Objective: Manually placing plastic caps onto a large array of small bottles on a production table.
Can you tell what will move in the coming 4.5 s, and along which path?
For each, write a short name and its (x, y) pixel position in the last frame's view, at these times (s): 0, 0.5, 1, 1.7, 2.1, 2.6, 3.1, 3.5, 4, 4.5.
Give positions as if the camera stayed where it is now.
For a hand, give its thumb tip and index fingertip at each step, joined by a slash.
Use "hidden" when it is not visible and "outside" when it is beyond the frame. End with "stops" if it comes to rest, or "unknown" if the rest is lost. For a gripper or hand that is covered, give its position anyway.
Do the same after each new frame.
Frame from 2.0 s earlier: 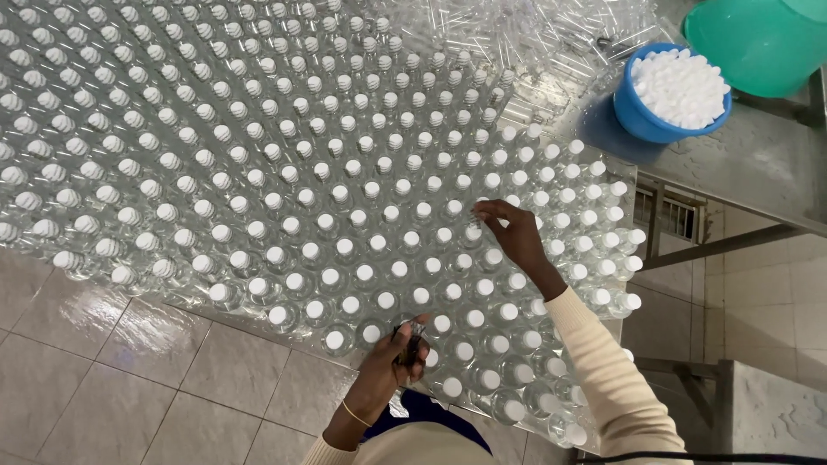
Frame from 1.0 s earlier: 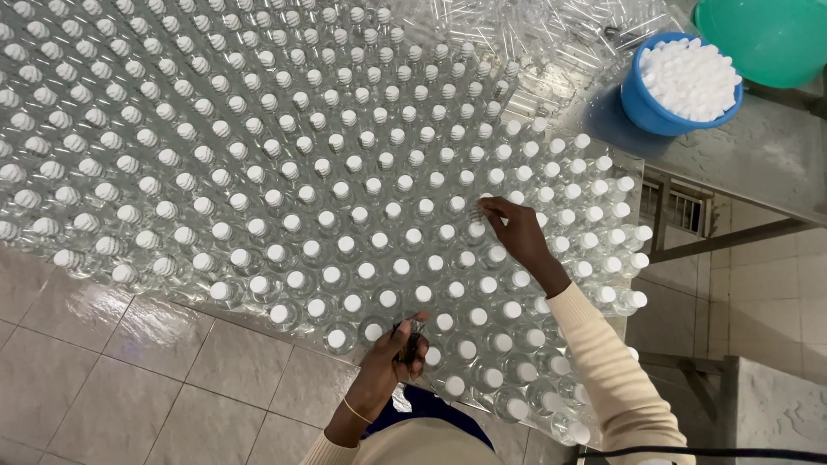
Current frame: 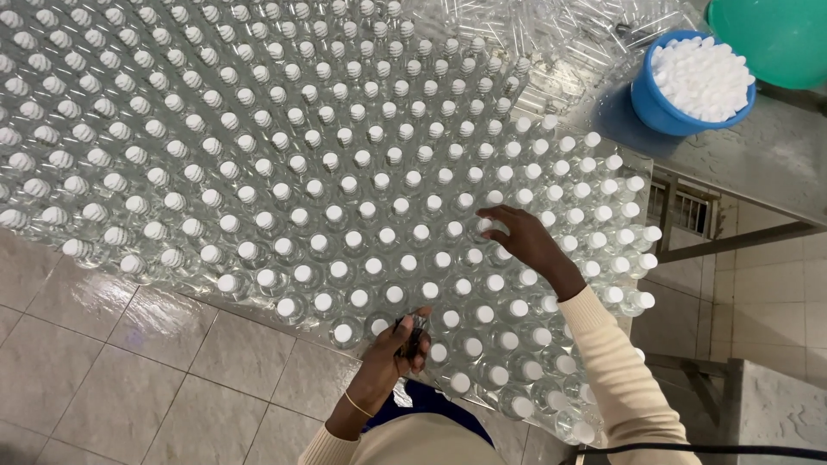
bunch of clear printed neck seals: (413, 336) (430, 333) (427, 334) (427, 340) (439, 334) (461, 337) (435, 336) (411, 337) (405, 342) (375, 356)
clear plastic neck seal: hidden hidden hidden hidden hidden (473, 320) (498, 188) (499, 186) stops
left hand: (407, 320)/(429, 312) (425, 313)/(451, 310) (421, 312)/(448, 309) (420, 319)/(448, 316) (433, 314)/(458, 307) (465, 320)/(485, 327) (429, 316)/(457, 306) (405, 319)/(430, 308) (397, 323)/(423, 314) (367, 335)/(396, 325)
right hand: (483, 234)/(478, 209) (487, 234)/(478, 219) (490, 236)/(483, 219) (485, 237)/(472, 224) (483, 267)/(474, 244) (478, 328)/(467, 308) (497, 190)/(493, 183) (499, 185)/(494, 179) (505, 188)/(501, 177) (503, 183)/(501, 175)

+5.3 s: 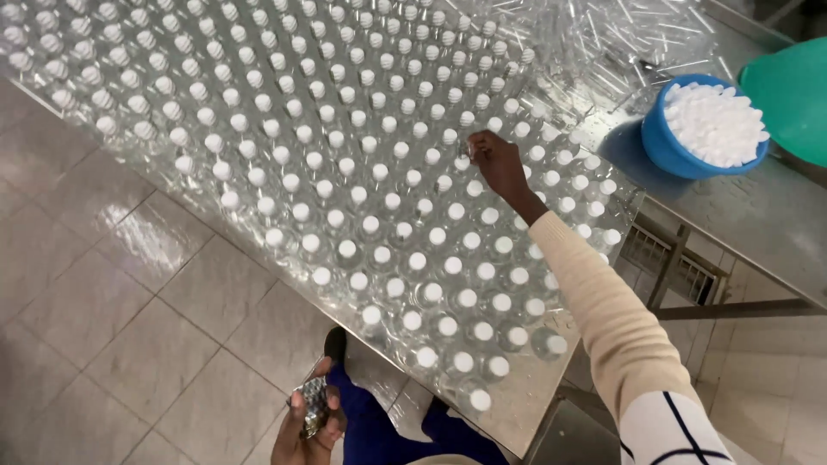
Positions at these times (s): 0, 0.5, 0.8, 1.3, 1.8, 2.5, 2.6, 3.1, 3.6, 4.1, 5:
bunch of clear printed neck seals: (313, 404) outside outside (524, 462) (597, 415) (658, 267) (658, 244) (631, 246) (619, 276) (614, 280) (633, 239)
clear plastic neck seal: (472, 151) (473, 168) (476, 164) (483, 160) (521, 164) (538, 112) stops
clear plastic neck seal: hidden hidden hidden hidden hidden (662, 251) (659, 228) (541, 129) (490, 134) (492, 134) (485, 134)
left hand: (296, 393)/(325, 365) outside/(342, 437) outside/(353, 447) (508, 464)/(498, 417) (598, 419)/(564, 374) (667, 257)/(675, 257) (665, 237)/(670, 231) (630, 241)/(599, 226) (618, 272)/(585, 256) (613, 278)/(584, 261) (632, 230)/(606, 217)
right hand: (477, 151)/(469, 143) (468, 165)/(466, 156) (471, 165)/(472, 162) (471, 165)/(464, 146) (509, 173)/(487, 154) (675, 255)/(665, 246) (671, 234)/(658, 224) (546, 128)/(533, 125) (494, 132)/(485, 125) (492, 139)/(493, 133) (562, 157)/(546, 154)

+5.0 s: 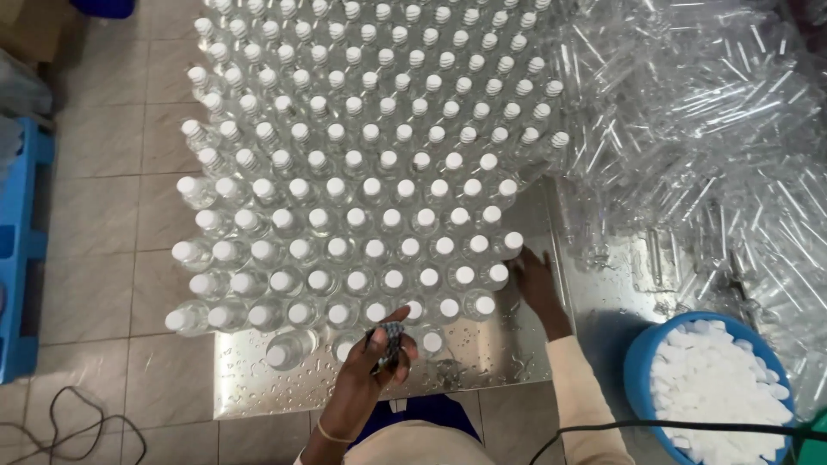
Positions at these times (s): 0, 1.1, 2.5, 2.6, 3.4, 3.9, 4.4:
bunch of clear printed neck seals: (388, 345) (398, 347) (361, 345) (359, 346) (365, 353) (376, 346) (412, 341)
clear plastic neck seal: hidden (409, 329) (457, 158) (458, 159) (455, 158) (488, 161) (488, 161)
left hand: (380, 329)/(408, 311) (402, 338)/(426, 344) (353, 334)/(378, 314) (352, 334)/(377, 314) (358, 338)/(384, 317) (369, 333)/(396, 312) (415, 330)/(442, 333)
right hand: (519, 266)/(511, 252) (409, 338)/(405, 323) (454, 161)/(455, 150) (455, 165)/(455, 154) (455, 169)/(448, 146) (455, 187)/(452, 169) (425, 334)/(420, 319)

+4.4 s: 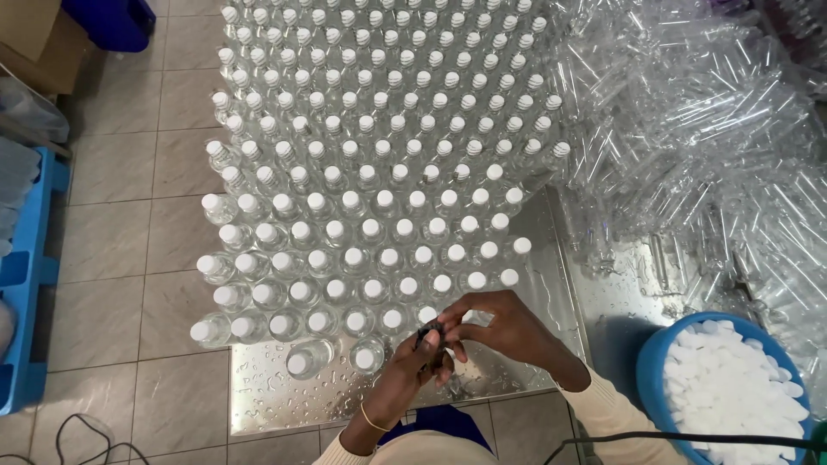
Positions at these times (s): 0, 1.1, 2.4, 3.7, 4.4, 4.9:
bunch of clear printed neck seals: (432, 344) (405, 354) (428, 344) (413, 350) (436, 344) (420, 346)
clear plastic neck seal: (442, 327) (496, 176) (522, 190) (518, 196) stops
clear plastic neck seal: hidden hidden hidden hidden (439, 331) (448, 258)
left hand: (435, 332)/(460, 335) (400, 340)/(419, 322) (425, 334)/(441, 313) (411, 336)/(427, 318) (434, 330)/(461, 329) (413, 333)/(435, 312)
right hand: (445, 334)/(440, 321) (493, 180)/(500, 159) (525, 186)/(525, 175) (516, 206)/(519, 183) (440, 340)/(431, 325) (453, 258)/(450, 252)

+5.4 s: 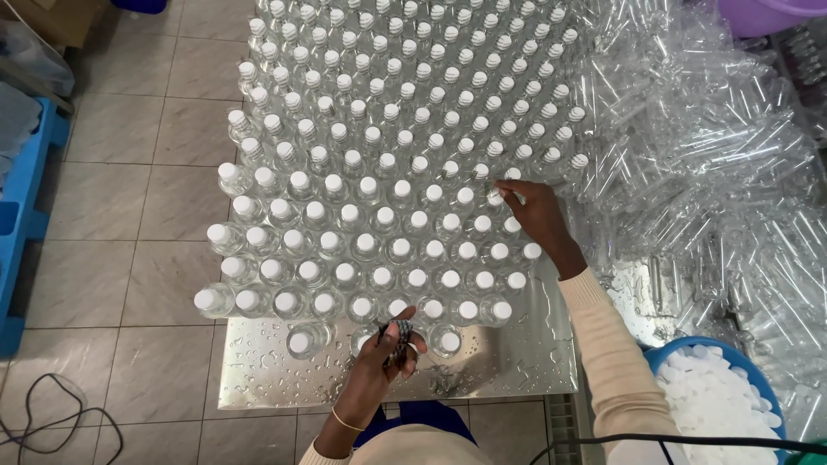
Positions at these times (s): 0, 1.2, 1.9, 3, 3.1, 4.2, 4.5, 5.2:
bunch of clear printed neck seals: (398, 342) (401, 341) (410, 337) (381, 341) (384, 341) (407, 340) (416, 334) (414, 339)
clear plastic neck seal: hidden hidden (416, 323) (465, 192) (466, 193) (468, 194) (467, 194) hidden
left hand: (394, 326)/(413, 308) (395, 325)/(415, 308) (410, 321)/(437, 327) (375, 325)/(398, 309) (378, 325)/(401, 308) (401, 323)/(418, 309) (410, 318)/(430, 302) (414, 330)/(440, 336)
right hand: (499, 192)/(495, 180) (498, 205)/(490, 191) (417, 330)/(407, 316) (467, 189)/(464, 177) (463, 194)/(468, 189) (469, 203)/(472, 196) (464, 230)/(463, 218) (423, 330)/(420, 317)

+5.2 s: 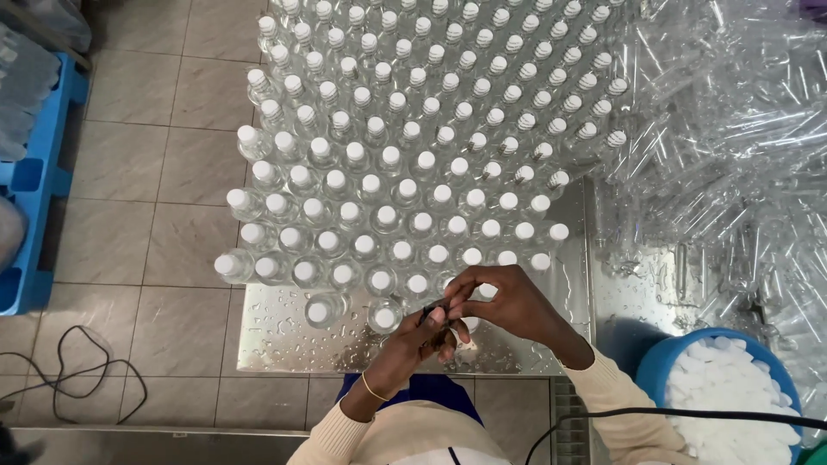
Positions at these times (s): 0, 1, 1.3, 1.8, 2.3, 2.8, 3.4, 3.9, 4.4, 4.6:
bunch of clear printed neck seals: (439, 318) (293, 322) (310, 312) (321, 311) (340, 303) (341, 308) (330, 299) (324, 299) (316, 301) (316, 300)
clear plastic neck seal: (447, 305) (451, 157) (455, 164) (458, 164) (436, 160) (436, 160) hidden hidden hidden hidden
clear plastic neck seal: hidden hidden hidden hidden hidden (347, 295) (335, 283) (406, 145) (423, 153) (424, 152)
left hand: (440, 309)/(465, 316) (281, 307)/(319, 293) (299, 297)/(334, 284) (310, 294)/(344, 283) (330, 285)/(365, 275) (346, 298)/(368, 311) (333, 292)/(364, 296) (313, 286)/(347, 271) (302, 285)/(339, 271) (304, 285)/(338, 270)
right hand: (449, 309)/(447, 297) (457, 151)/(451, 139) (453, 164)/(458, 160) (459, 174)/(454, 154) (397, 228)/(395, 212) (349, 297)/(346, 285) (337, 284)/(330, 274) (409, 141)/(406, 134) (427, 151)/(428, 145) (434, 154)/(423, 139)

